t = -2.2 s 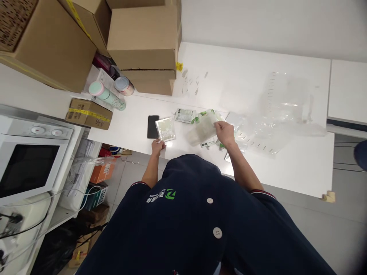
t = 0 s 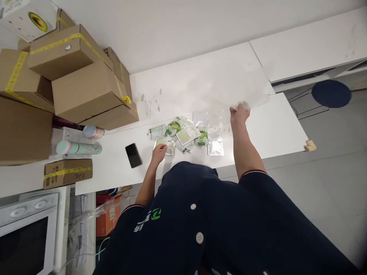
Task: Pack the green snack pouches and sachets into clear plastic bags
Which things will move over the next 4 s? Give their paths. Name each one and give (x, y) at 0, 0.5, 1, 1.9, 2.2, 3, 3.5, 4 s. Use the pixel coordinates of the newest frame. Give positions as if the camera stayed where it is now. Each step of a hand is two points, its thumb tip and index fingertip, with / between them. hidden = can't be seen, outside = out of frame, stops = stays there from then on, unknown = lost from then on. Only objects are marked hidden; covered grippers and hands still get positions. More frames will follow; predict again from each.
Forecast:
clear plastic bag: (235, 82) (233, 92) (233, 92) (214, 99) (183, 123) (151, 143) (154, 145) (154, 145)
green snack pouch: (216, 146) (214, 146) (184, 137) (184, 137) (184, 137) (185, 138) (183, 136) (168, 152)
silver sachet with pale green label: (165, 147) (169, 134) (172, 123) hidden hidden hidden hidden hidden
green and white snack pouch: (157, 132) (157, 132) (157, 132) (170, 122) stops
green snack pouch: (202, 138) (202, 138) (200, 135) (195, 129) stops
right hand: (238, 100)/(237, 97) (213, 140)/(220, 139) unknown

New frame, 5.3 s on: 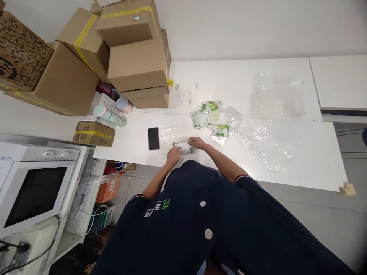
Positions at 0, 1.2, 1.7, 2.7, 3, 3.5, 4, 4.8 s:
clear plastic bag: (177, 141) (178, 141) (177, 141) (189, 144) (192, 148) (193, 149) (183, 140) (169, 127)
green snack pouch: (183, 147) (184, 141) (182, 140) (193, 151) (193, 151) (193, 150) (183, 140) (169, 127)
left hand: (181, 151)/(181, 147) (173, 140)/(176, 134) (182, 152)/(182, 154) (188, 138)/(188, 138) (191, 138)/(188, 132) (188, 146)/(187, 144) unknown
right hand: (189, 143)/(188, 142) (192, 142)/(192, 142) (189, 139)/(193, 134) (196, 138)/(195, 129) (196, 137)/(193, 132) (194, 140)/(195, 142) (206, 134)/(208, 133) (259, 127)/(260, 129)

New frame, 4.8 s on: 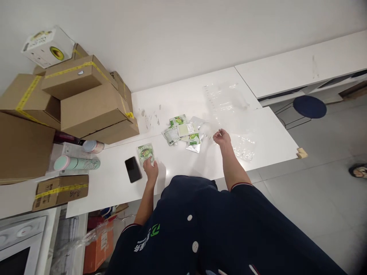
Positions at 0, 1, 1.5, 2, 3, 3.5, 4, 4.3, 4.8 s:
silver sachet with pale green label: (185, 130) (185, 130) (185, 130) (185, 130) (186, 132) (183, 163) (180, 167) stops
clear plastic bag: (221, 130) (173, 149) (170, 154) (171, 161) (179, 155) (176, 152) (173, 158) stops
left hand: (155, 161)/(152, 156) (159, 146)/(163, 146) (160, 162)/(161, 161) (158, 171)/(151, 167) (173, 157)/(174, 144) (164, 160)/(165, 153) (171, 180)/(175, 169) (171, 178)/(176, 171) (170, 177)/(173, 169)
right hand: (220, 130)/(221, 131) (191, 142)/(191, 149) (179, 153)/(179, 150) (189, 139)/(188, 129) (191, 132)/(190, 130) (188, 156)/(186, 158) (187, 163)/(184, 157) (188, 161)/(183, 157) (190, 161)/(183, 158)

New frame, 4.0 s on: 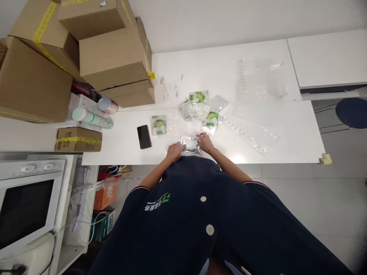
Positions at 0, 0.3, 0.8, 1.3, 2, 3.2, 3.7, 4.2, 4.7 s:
clear plastic bag: (185, 134) (184, 134) (185, 134) (185, 131) (184, 131) (182, 133) (182, 141) (187, 138) (188, 143)
left hand: (179, 154)/(185, 145) (179, 153)/(185, 147) (178, 151)/(182, 145) (172, 143)/(179, 141) (180, 143)/(185, 134) (184, 143)/(190, 138) (180, 133)/(179, 135) (186, 132)/(184, 132) (184, 139)/(181, 138)
right hand: (198, 141)/(195, 136) (199, 140)/(194, 136) (201, 140)/(195, 136) (195, 144)/(192, 143) (193, 137)/(198, 135) (190, 136)/(192, 129) (186, 143)/(187, 143) (189, 133)/(187, 126) (189, 134)/(191, 136)

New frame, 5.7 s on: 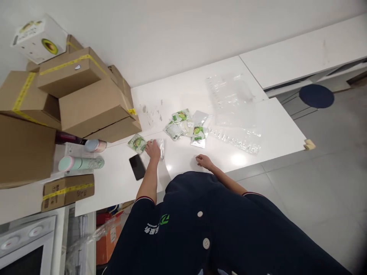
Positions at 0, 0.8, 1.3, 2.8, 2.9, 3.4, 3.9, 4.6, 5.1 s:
clear plastic bag: (234, 121) (242, 117) (219, 116) (188, 150) (188, 149) (188, 148) (188, 150) (190, 149) (191, 149)
green snack pouch: (198, 133) (198, 133) hidden (202, 131) (202, 131) (220, 134) (198, 159) (199, 161) (197, 153)
left hand: (158, 144)/(156, 141) (168, 163)/(168, 159) (188, 139)/(181, 134) (167, 166)/(171, 166) (170, 166)/(173, 164) (186, 168)/(187, 164) (187, 169)/(189, 164) (186, 162)/(188, 163) (186, 164)/(191, 152)
right hand: (196, 160)/(197, 159) (223, 120)/(221, 120) (242, 118)/(240, 122) (202, 136)/(203, 140) (202, 134)/(201, 138) (228, 137)/(227, 138) (204, 158)/(206, 159) (207, 163)/(204, 159) (205, 153)/(207, 154)

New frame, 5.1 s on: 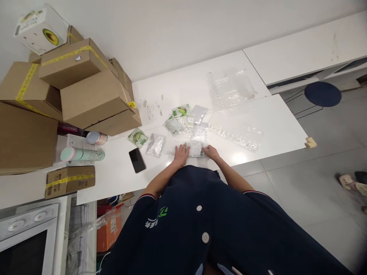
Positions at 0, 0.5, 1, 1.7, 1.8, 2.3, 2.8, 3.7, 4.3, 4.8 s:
clear plastic bag: (189, 144) (191, 149) (190, 144) (189, 148) (189, 148) (181, 151) (160, 167) (164, 157) (161, 159) (158, 160)
green snack pouch: (196, 149) (197, 154) (196, 144) (193, 150) (194, 150) (183, 153) (159, 165) (164, 157) (161, 159) (158, 160)
clear plastic bag: (236, 132) (236, 132) (236, 132) (236, 132) (236, 132) (236, 132) (236, 132) (247, 123) (240, 134) (216, 131)
silver foil sachet: (200, 133) (200, 133) (200, 133) (200, 133) (200, 133) (200, 133) (200, 133) (200, 133) (201, 127) (182, 132)
left hand: (184, 159)/(189, 148) (186, 155)/(190, 152) (183, 144)/(187, 139) (177, 149)/(184, 141) (178, 148)/(186, 141) unknown
right hand: (203, 148)/(206, 150) (205, 156)/(199, 150) (204, 144)/(208, 144) (191, 149)/(191, 144) (191, 149)/(190, 146) (181, 144)/(184, 142) (179, 155)/(181, 155) (221, 133)/(218, 131) (217, 148)/(220, 142) (207, 157)/(204, 146)

